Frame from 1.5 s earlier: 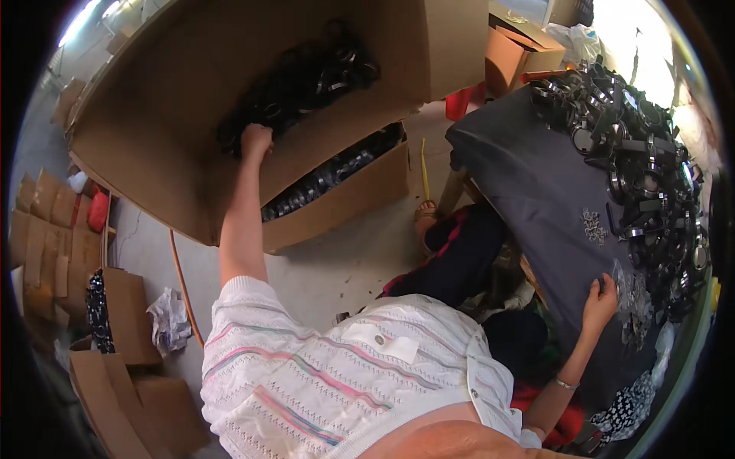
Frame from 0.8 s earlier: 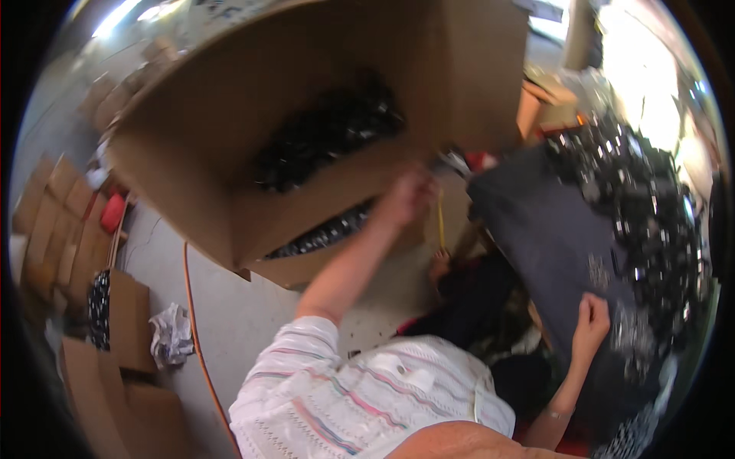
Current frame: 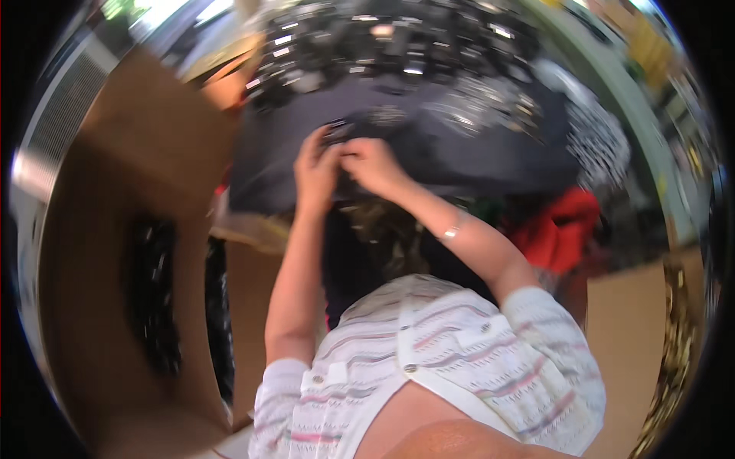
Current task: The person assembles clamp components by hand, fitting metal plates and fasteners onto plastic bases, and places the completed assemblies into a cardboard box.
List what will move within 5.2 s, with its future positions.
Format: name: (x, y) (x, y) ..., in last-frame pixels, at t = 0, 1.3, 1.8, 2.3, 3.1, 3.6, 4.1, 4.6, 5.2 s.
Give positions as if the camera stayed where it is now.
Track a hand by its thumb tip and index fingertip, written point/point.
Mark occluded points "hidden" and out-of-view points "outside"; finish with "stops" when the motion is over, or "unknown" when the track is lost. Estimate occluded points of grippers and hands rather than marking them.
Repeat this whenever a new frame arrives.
round metal plate: hidden (522, 114) (344, 133) (344, 133) (344, 133) (345, 134) (347, 129) hidden hidden
small metal hinge fastener: hidden hidden hidden hidden hidden (383, 97) (360, 120) (337, 142) (332, 143)
left hand: (337, 147)/(330, 129) (346, 154)/(329, 133) (354, 157)/(323, 131) (350, 157)/(343, 137) (337, 150)/(339, 142) stops
right hand: (342, 159)/(341, 159) (523, 104)/(523, 101) (345, 131)/(349, 128) (351, 141)/(350, 138) (374, 116)/(372, 109) (384, 94)/(384, 96) (364, 121)/(363, 120) (345, 139)/(347, 137) (341, 141)/(344, 138)

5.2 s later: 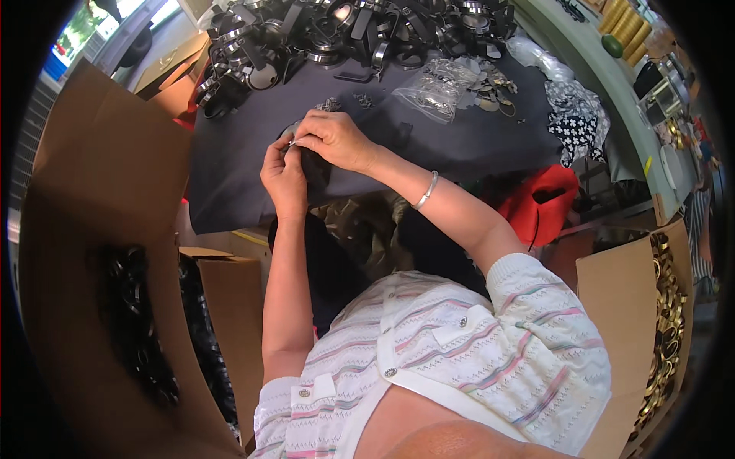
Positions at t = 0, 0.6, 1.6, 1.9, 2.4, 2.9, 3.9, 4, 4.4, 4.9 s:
thin metal pin: hidden hidden hidden hidden hidden (355, 130) (300, 135) (300, 133) hidden hidden
left hand: (295, 145)/(294, 135) (294, 140)/(295, 131) (296, 144)/(296, 136) (296, 148)/(295, 140) (293, 146)/(295, 138) (294, 143)/(296, 135) (291, 146)/(293, 139) (292, 146)/(294, 139) (292, 142)/(293, 135) (290, 147)/(283, 145)
right hand: (301, 139)/(303, 136) (460, 115)/(461, 114) (453, 122)/(456, 117) (450, 110)/(452, 105) (447, 115)/(449, 107) (363, 131)/(357, 130) (306, 140)/(303, 135) (303, 139)/(302, 133) (304, 143)/(302, 131) (390, 132)/(399, 117)

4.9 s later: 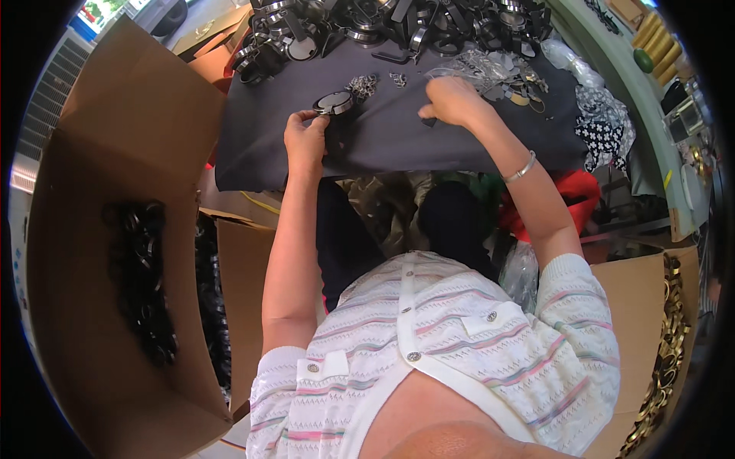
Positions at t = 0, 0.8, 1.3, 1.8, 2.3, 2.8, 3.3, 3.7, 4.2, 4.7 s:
black clamp ring with handle and metal band: (333, 104) (328, 118) (323, 132) (322, 127) (323, 125) (325, 125) (326, 124) (326, 115) (339, 115) (336, 117)
flat black rectangular tool: (428, 118) (331, 119) (328, 125) (328, 116) hidden hidden hidden (329, 120) (345, 140) (347, 143)
left hand: (326, 115)/(319, 113) (321, 117)/(321, 122) (329, 135)/(319, 130) (325, 128)/(318, 126) (320, 122)/(317, 130) (317, 121)/(317, 128) (323, 124)/(318, 129) (317, 121)/(316, 127) (329, 127)/(326, 129) (329, 128)/(326, 131)
right hand: (425, 113)/(435, 101) (334, 122)/(331, 112) (331, 128)/(328, 114) (331, 122)/(329, 111) (332, 130)/(329, 118) (331, 130)/(332, 118) (336, 129)/(335, 118) (332, 124)/(334, 112) (347, 142)/(335, 122) (353, 142)/(352, 133)

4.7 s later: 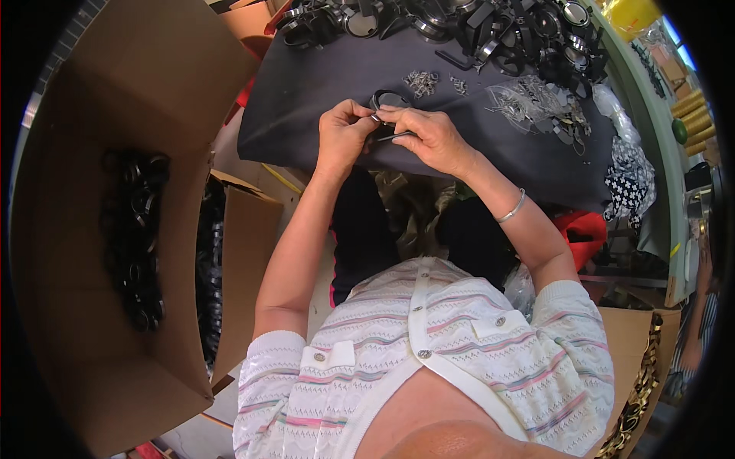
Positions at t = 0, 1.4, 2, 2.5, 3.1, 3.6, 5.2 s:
black clamp ring with handle and metal band: (388, 107) (376, 98) (368, 109) (360, 107) (473, 20) (416, 14) (392, 126)
round metal plate: (392, 101) hidden (381, 109) (421, 66) (474, 15) (421, 10) hidden
flat black rectangular tool: (393, 137) (383, 108) (359, 103) (426, 115) (496, 136) (498, 133) hidden
left hand: (377, 117)/(372, 118) (367, 112)/(365, 111) (362, 113)/(352, 110) (368, 112)/(352, 111) (450, 12)/(449, 21) (391, 7)/(386, 14) (369, 129)/(364, 124)
right hand: (399, 138)/(403, 129) (385, 114)/(389, 99) (364, 114)/(362, 99) (368, 110)/(371, 95) (490, 137)/(501, 137) (495, 135)/(505, 137) (376, 116)/(376, 108)

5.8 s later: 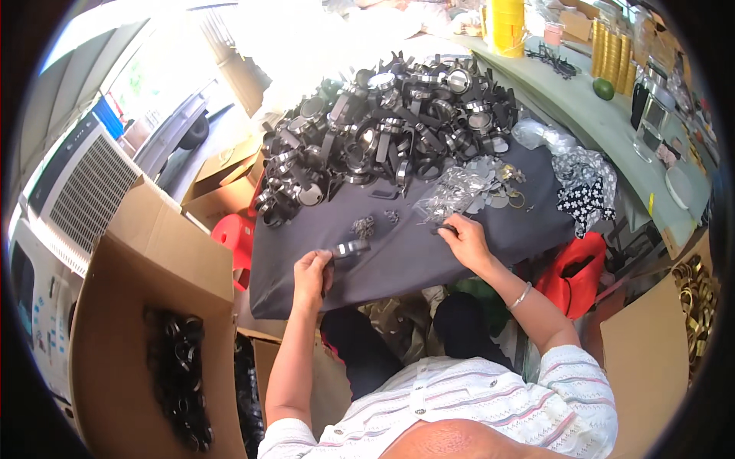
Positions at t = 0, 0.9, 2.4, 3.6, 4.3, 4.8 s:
black clamp ring with handle and metal band: (348, 249) (349, 189) hidden hidden hidden hidden
black clamp ring with handle and metal band: hidden hidden (200, 407) (342, 260) (344, 254) (344, 252)
left hand: (329, 252)/(332, 261) (350, 202)/(345, 190) (183, 409)/(184, 409) (347, 270)/(336, 249) (350, 269)/(338, 251) (354, 269)/(340, 251)
right hand: (440, 231)/(447, 227) (450, 226)/(454, 221) (447, 216)/(456, 197) (350, 279)/(356, 278) (496, 167)/(497, 165) (476, 162)/(468, 160)

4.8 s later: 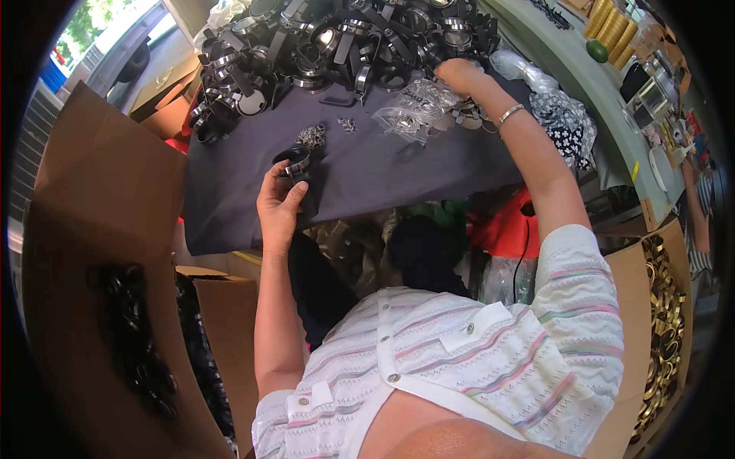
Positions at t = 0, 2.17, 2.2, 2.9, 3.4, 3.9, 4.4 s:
left hand: (305, 183)/(289, 162) (296, 183)/(278, 159) (296, 183)/(280, 159) (283, 173)/(285, 166) (282, 174)/(284, 166) (283, 176)/(286, 170) (281, 169)/(284, 162)
right hand: (451, 81)/(441, 78) (299, 169)/(293, 167) (299, 169)/(293, 167) (336, 104)/(341, 104) (347, 105)/(346, 103) (348, 109)/(349, 107) (294, 161)/(292, 159)

